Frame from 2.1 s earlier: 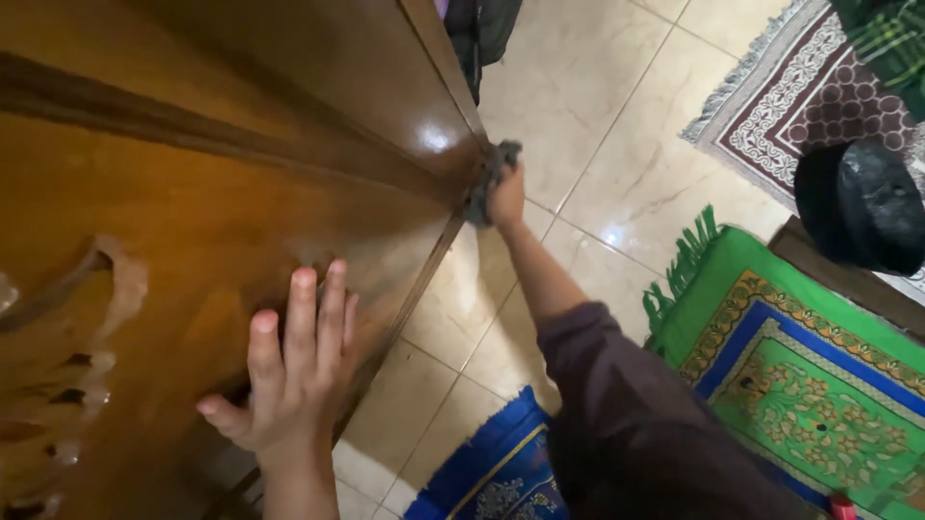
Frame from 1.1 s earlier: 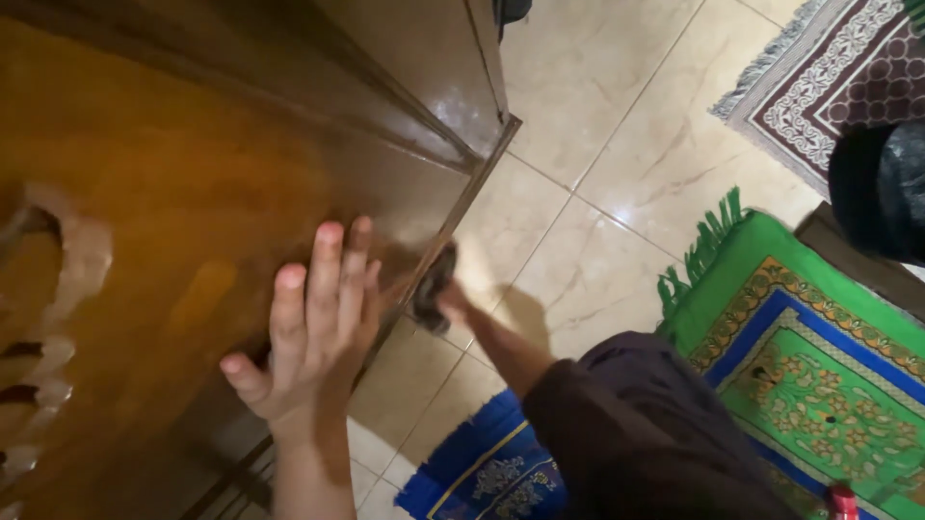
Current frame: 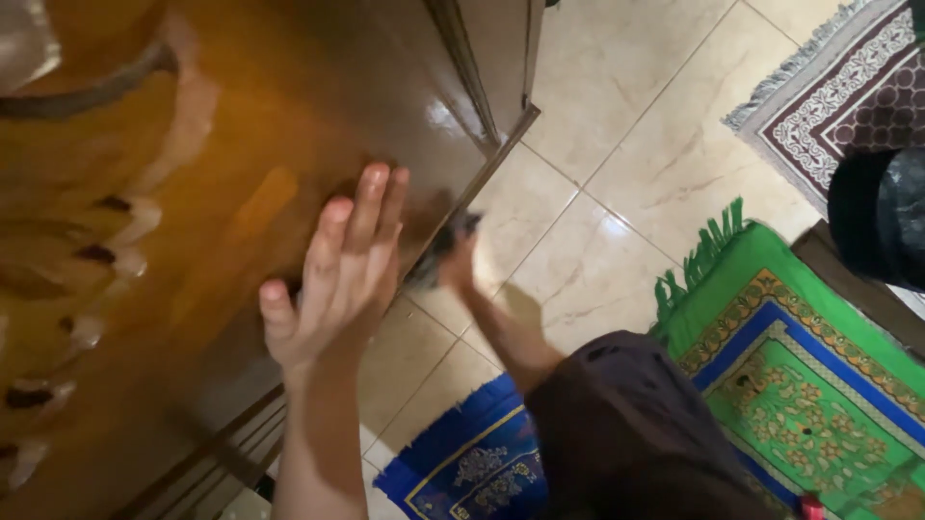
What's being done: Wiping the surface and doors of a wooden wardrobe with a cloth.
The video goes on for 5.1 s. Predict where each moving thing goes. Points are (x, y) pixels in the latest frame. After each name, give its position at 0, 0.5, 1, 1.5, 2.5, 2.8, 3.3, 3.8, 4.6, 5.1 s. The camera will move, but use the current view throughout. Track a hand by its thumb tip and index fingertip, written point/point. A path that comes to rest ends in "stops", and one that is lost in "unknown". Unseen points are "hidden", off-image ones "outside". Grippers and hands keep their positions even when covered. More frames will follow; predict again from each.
grey cleaning cloth: (447, 246) (421, 281) (443, 230) (443, 232) (432, 247) (424, 264) (411, 293) (466, 177) (424, 255) (379, 300)
left hand: (377, 240)/(387, 180) (367, 226)/(383, 173) (295, 357)/(283, 323) (266, 366)/(250, 354) unknown
right hand: (444, 246)/(452, 217) (422, 266)/(418, 247) (432, 226)/(434, 206) (434, 231)/(434, 215) (434, 241)/(428, 227) (365, 290)/(374, 259) (404, 261)/(392, 258) (459, 174)/(456, 161) (418, 269)/(422, 247) (376, 296)/(375, 281)

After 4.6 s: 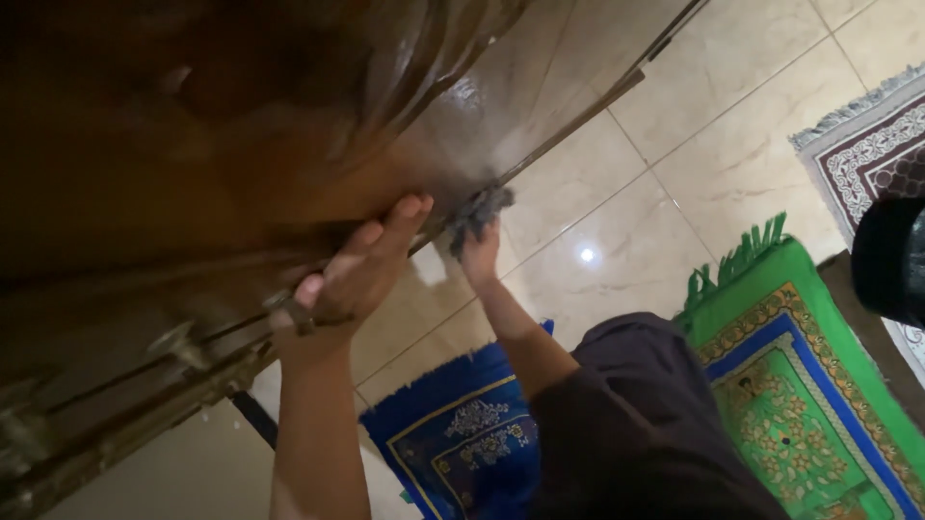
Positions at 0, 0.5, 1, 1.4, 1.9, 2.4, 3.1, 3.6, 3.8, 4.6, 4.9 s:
grey cleaning cloth: (478, 217) (430, 246) (423, 257) (430, 244) (430, 239) (414, 223) (259, 181) outside (143, 144) hidden hidden
right hand: (469, 228)/(479, 209) (429, 241)/(431, 227) (412, 257)/(409, 244) (408, 265)/(411, 240) (436, 236)/(437, 222) (402, 210)/(390, 203) (230, 149)/(215, 162) unknown

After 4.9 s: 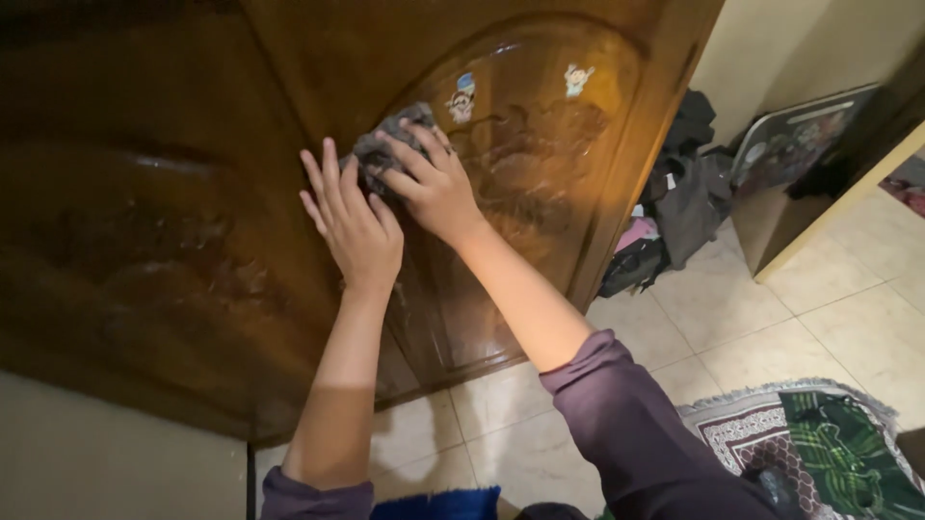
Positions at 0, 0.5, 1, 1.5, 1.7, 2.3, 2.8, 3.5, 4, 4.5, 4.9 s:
grey cleaning cloth: (393, 146) (670, 64) (632, 23) (609, 40) (632, 108) (521, 200) (571, 199) (552, 199) (555, 207) (533, 210) (504, 224)
left hand: (376, 196)/(354, 153) (445, 157)/(439, 112) (454, 161)/(438, 113) (446, 165)/(432, 121) (447, 166)/(432, 122) (434, 161)/(428, 123) stops
right hand: (395, 177)/(383, 165) (649, 81)/(681, 46) (605, 27)/outside (591, 79)/(607, 21) (611, 120)/(638, 92) (518, 224)/(504, 211) (559, 219)/(556, 202) (547, 224)/(532, 199) (543, 229)/(535, 202) (520, 231)/(510, 207) (491, 242)/(480, 226)

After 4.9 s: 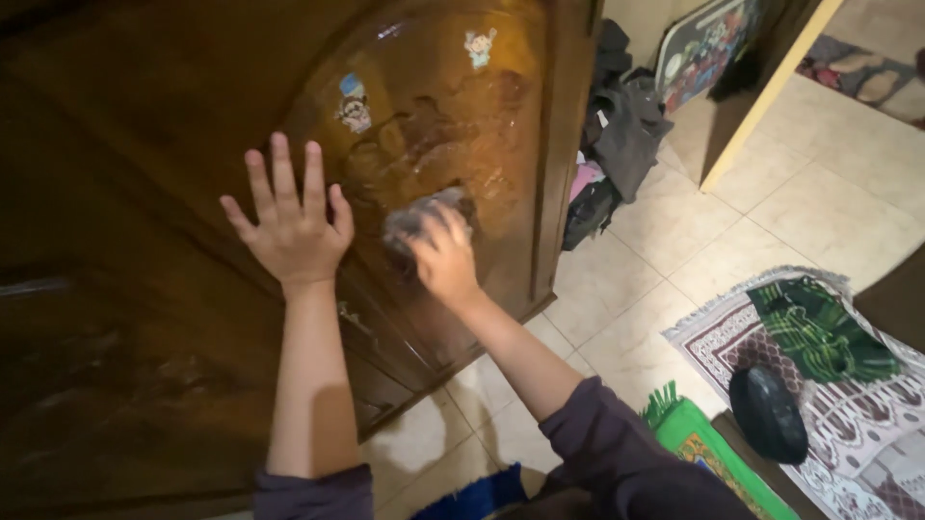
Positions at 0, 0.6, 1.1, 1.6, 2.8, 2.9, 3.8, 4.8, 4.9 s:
grey cleaning cloth: (426, 224) (504, 210) (471, 181) (515, 231) (526, 318) (527, 310) (422, 408) (464, 383) (435, 407)
left hand: (328, 180)/(310, 138) (327, 188)/(312, 145) (303, 211)/(275, 166) (342, 232)/(315, 188) (431, 282)/(435, 248) (433, 283)/(434, 250) (434, 271)/(443, 237) stops
right hand: (418, 246)/(401, 233) (508, 202)/(536, 185) (462, 210)/(472, 171) (516, 220)/(538, 206) (532, 321)/(540, 312) (531, 317)/(543, 302) (426, 406)/(428, 391) (460, 381)/(465, 369) (441, 390)/(429, 393)

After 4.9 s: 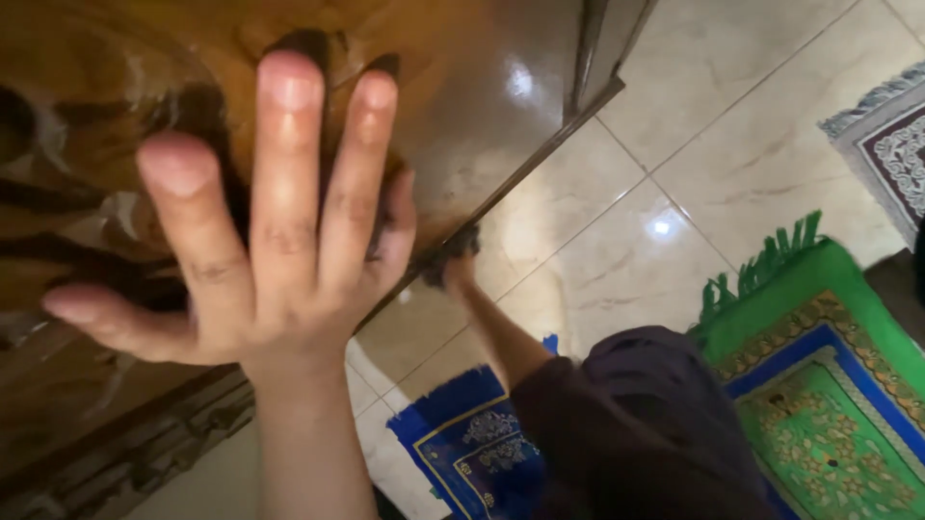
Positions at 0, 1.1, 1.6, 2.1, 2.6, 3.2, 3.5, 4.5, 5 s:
grey cleaning cloth: (452, 256) (402, 327) (264, 272) outside outside (191, 338) (245, 309) (212, 315) (366, 237)
left hand: (353, 198)/(355, 94) (394, 255)/(413, 192) (282, 380)/(272, 370) (23, 456)/outside (59, 380)/(14, 361) (52, 350)/(52, 332) (49, 351)/(49, 333) (46, 346)/(43, 333) (55, 347)/(51, 334)
right hand: (457, 236)/(442, 239) (365, 276)/(359, 234) (296, 266)/(279, 271) outside outside (223, 362)/(179, 332) (263, 307)/(253, 293) (234, 316)/(199, 297) (369, 203)/(371, 202)

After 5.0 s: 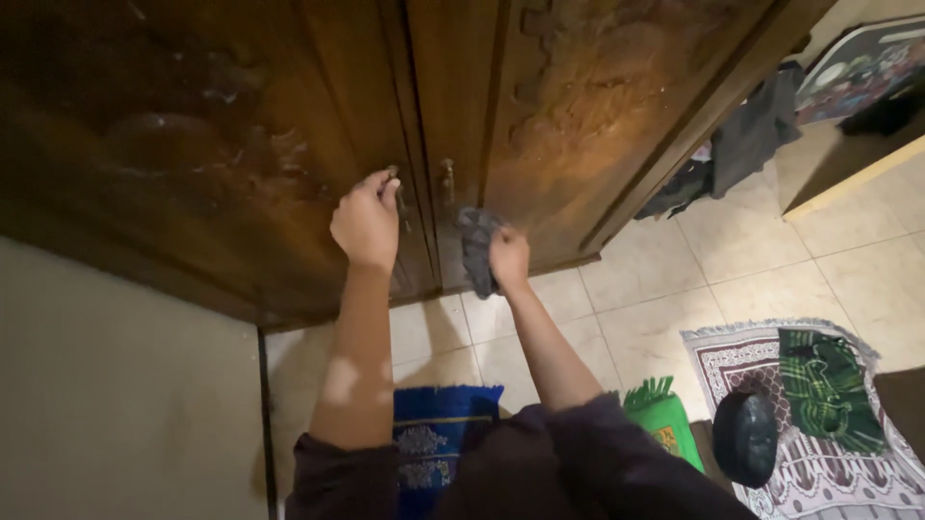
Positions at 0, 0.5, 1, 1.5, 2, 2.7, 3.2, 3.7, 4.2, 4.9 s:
grey cleaning cloth: (478, 250) (379, 71) (388, 8) outside outside outside outside outside outside outside
left hand: (393, 180)/(387, 173) (391, 179)/(381, 182) (399, 169)/(386, 157) (388, 85)/(362, 30) (472, 59)/outside (470, 45)/outside (462, 42)/outside (434, 17)/outside (385, 145)/(329, 90) (365, 205)/(322, 170)
right hand: (499, 230)/(494, 233) (391, 113)/(385, 80) (411, 39)/(399, 26) (450, 29)/outside outside outside outside outside outside outside

